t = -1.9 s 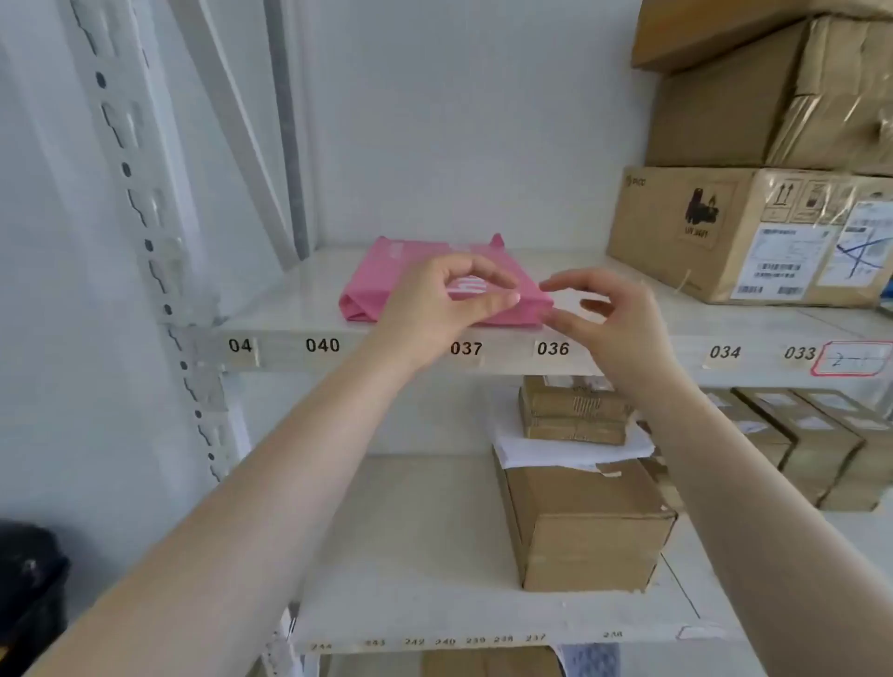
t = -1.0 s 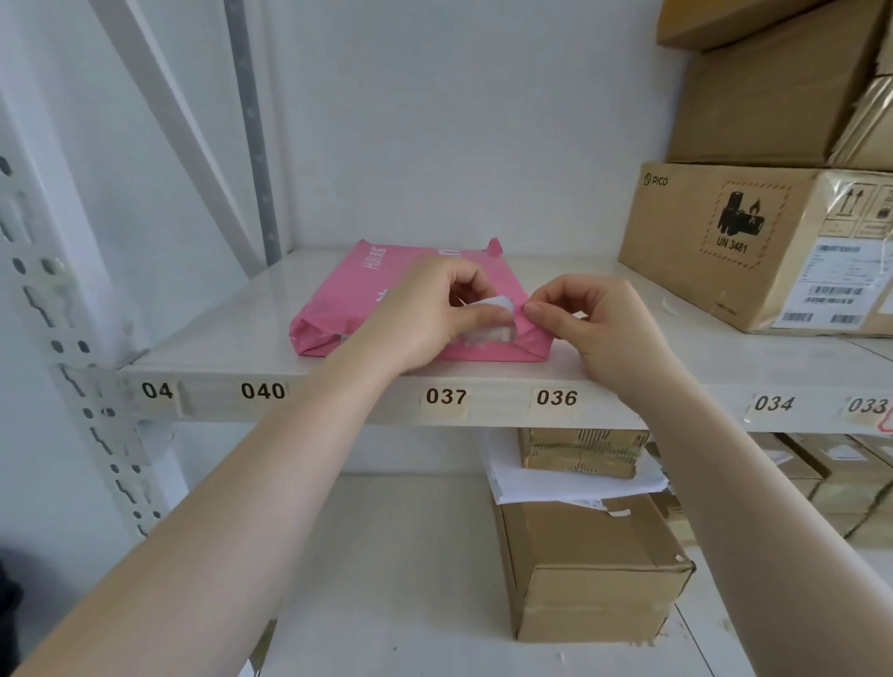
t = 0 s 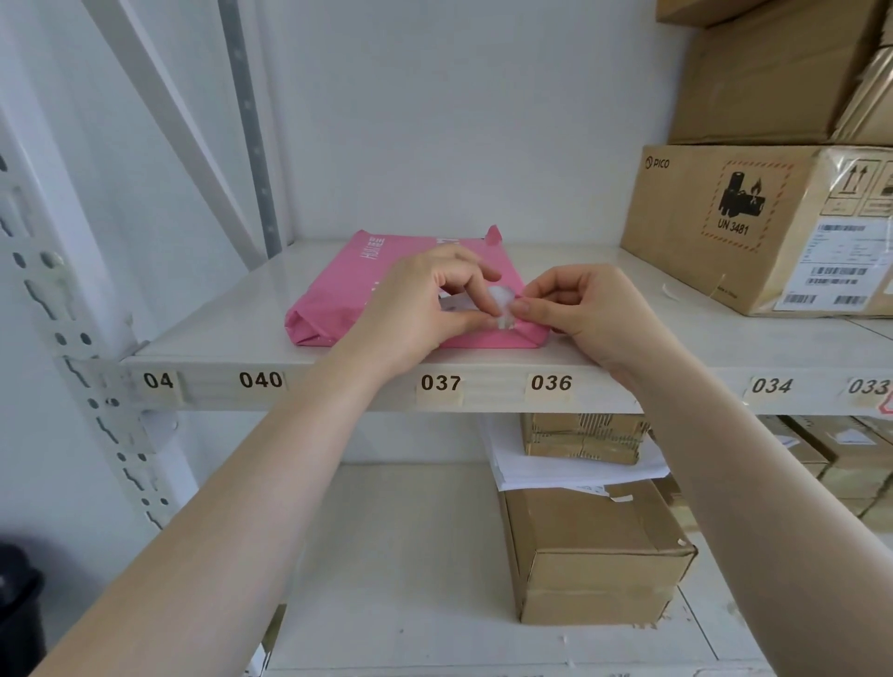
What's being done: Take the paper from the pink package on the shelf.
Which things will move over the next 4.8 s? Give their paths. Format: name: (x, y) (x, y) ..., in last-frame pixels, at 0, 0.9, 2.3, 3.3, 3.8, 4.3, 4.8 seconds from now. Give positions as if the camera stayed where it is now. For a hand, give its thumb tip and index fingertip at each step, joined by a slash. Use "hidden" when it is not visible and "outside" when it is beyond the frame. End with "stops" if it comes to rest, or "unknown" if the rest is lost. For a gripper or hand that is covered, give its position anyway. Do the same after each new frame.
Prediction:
left hand: (510, 323)/(497, 315) (477, 328)/(477, 322) (451, 329)/(436, 327) (423, 329)/(410, 326) (376, 296)/(390, 291) (402, 318)/(410, 307) (414, 308)/(404, 310)
right hand: (507, 306)/(517, 306) (478, 324)/(496, 296) (443, 298)/(461, 304) (411, 300)/(420, 302) (415, 282)/(426, 276) (415, 355)/(450, 237) (417, 346)/(463, 234)

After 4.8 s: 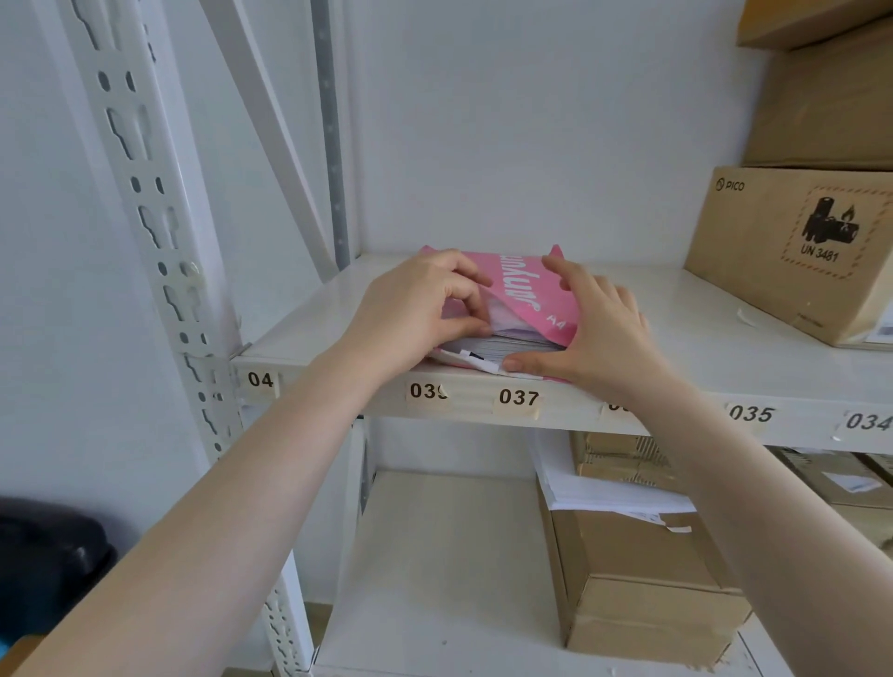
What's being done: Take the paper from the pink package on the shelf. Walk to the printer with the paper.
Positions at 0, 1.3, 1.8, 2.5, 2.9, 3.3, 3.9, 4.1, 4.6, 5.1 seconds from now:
stack of white paper: (502, 332) (521, 442) (523, 502) outside hidden hidden hidden hidden hidden hidden
left hand: (495, 325)/(486, 326) (482, 522)/(462, 500) (442, 475)/(447, 470) outside outside unknown
right hand: (502, 362)/(543, 255) (600, 460)/(583, 464) (619, 498)/(583, 492) outside unknown

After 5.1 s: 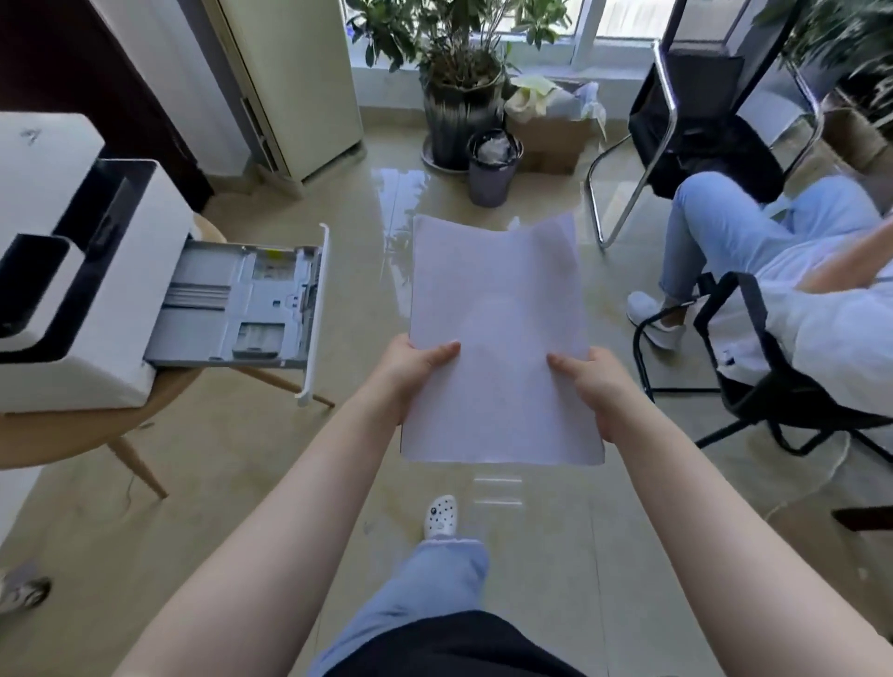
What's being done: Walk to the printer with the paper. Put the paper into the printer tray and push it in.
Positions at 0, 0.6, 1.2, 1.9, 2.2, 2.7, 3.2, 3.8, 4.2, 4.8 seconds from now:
stack of white paper: (500, 342) (487, 141) (394, 64) (266, 87) (268, 149) (272, 257) (255, 284) (240, 291) (237, 288) (234, 287)
left hand: (459, 350)/(459, 347) (462, 147)/(459, 150) (377, 74)/(374, 83) (255, 90)/(257, 105) (271, 154)/(269, 161) (273, 268)/(275, 278) (251, 299)/(256, 309) (213, 313)/(219, 329) (224, 326)/(227, 333) (265, 316)/(219, 343)
right hand: (547, 357)/(538, 356) (521, 147)/(515, 151) (422, 61)/(420, 61) (281, 76)/(285, 81) (276, 131)/(281, 146) (279, 230)/(287, 241) (265, 254)/(264, 255) (231, 253)/(247, 260) (249, 259)/(252, 258) (290, 261)/(263, 240)

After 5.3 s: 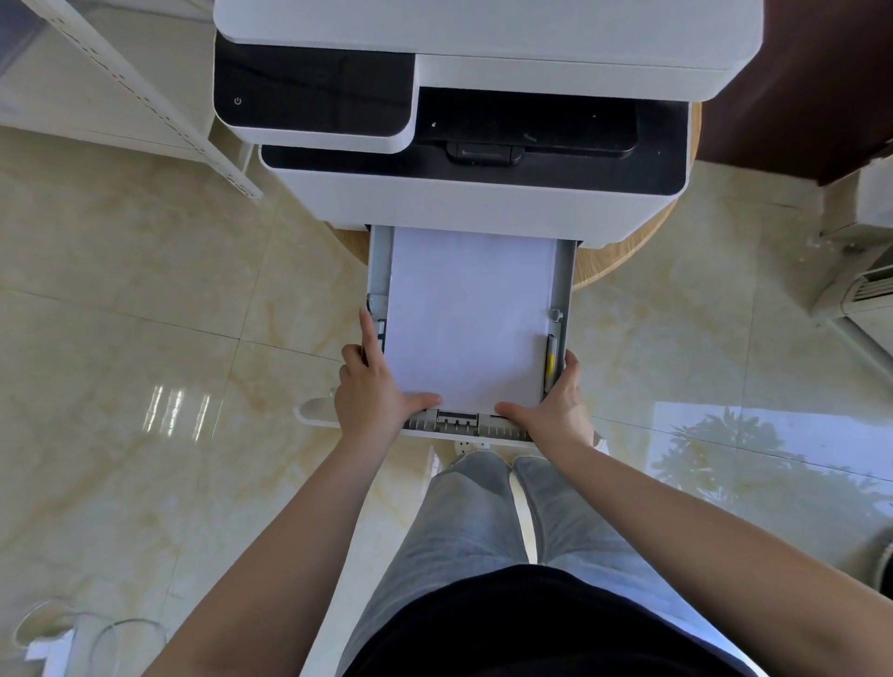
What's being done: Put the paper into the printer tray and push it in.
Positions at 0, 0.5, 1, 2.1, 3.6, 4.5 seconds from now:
left hand: (446, 404)/(358, 315) (437, 393)/(367, 312) (440, 407)/(382, 302) (427, 351)/(355, 287) (373, 353)/(366, 347) (415, 394)/(347, 337)
right hand: (496, 407)/(565, 353) (503, 398)/(566, 355) (501, 408)/(567, 338) (501, 366)/(577, 292) (554, 372)/(552, 360) (506, 404)/(567, 360)

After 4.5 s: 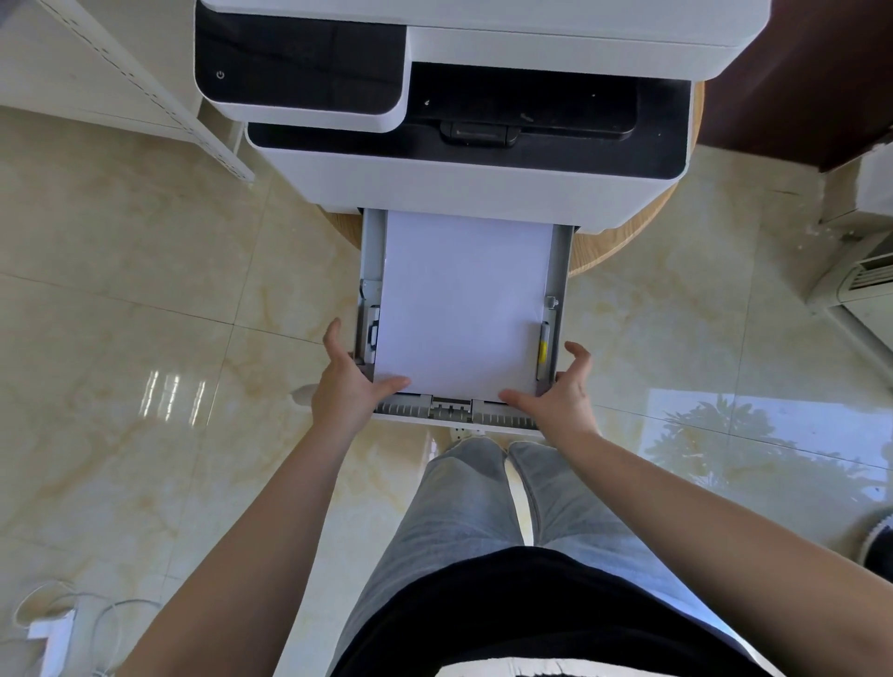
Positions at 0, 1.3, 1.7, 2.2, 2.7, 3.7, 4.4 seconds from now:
stack of white paper: (462, 303) (464, 305) (463, 307) (462, 306) (462, 306) (465, 241) (465, 220)
gray printer paper tray: (462, 320) (462, 320) (462, 320) (462, 320) (460, 321) (464, 264) (465, 233)
left hand: (409, 381)/(340, 323) (403, 301)/(380, 261) (405, 310)/(360, 267) (418, 448)/(413, 443) (425, 424)/(421, 416) (433, 301)/(430, 304) (441, 240)/(437, 250)
right hand: (500, 391)/(562, 347) (524, 314)/(551, 275) (512, 336)/(564, 278) (499, 466)/(497, 463) (477, 424)/(481, 424) (494, 301)/(492, 310) (481, 242)/(481, 257)

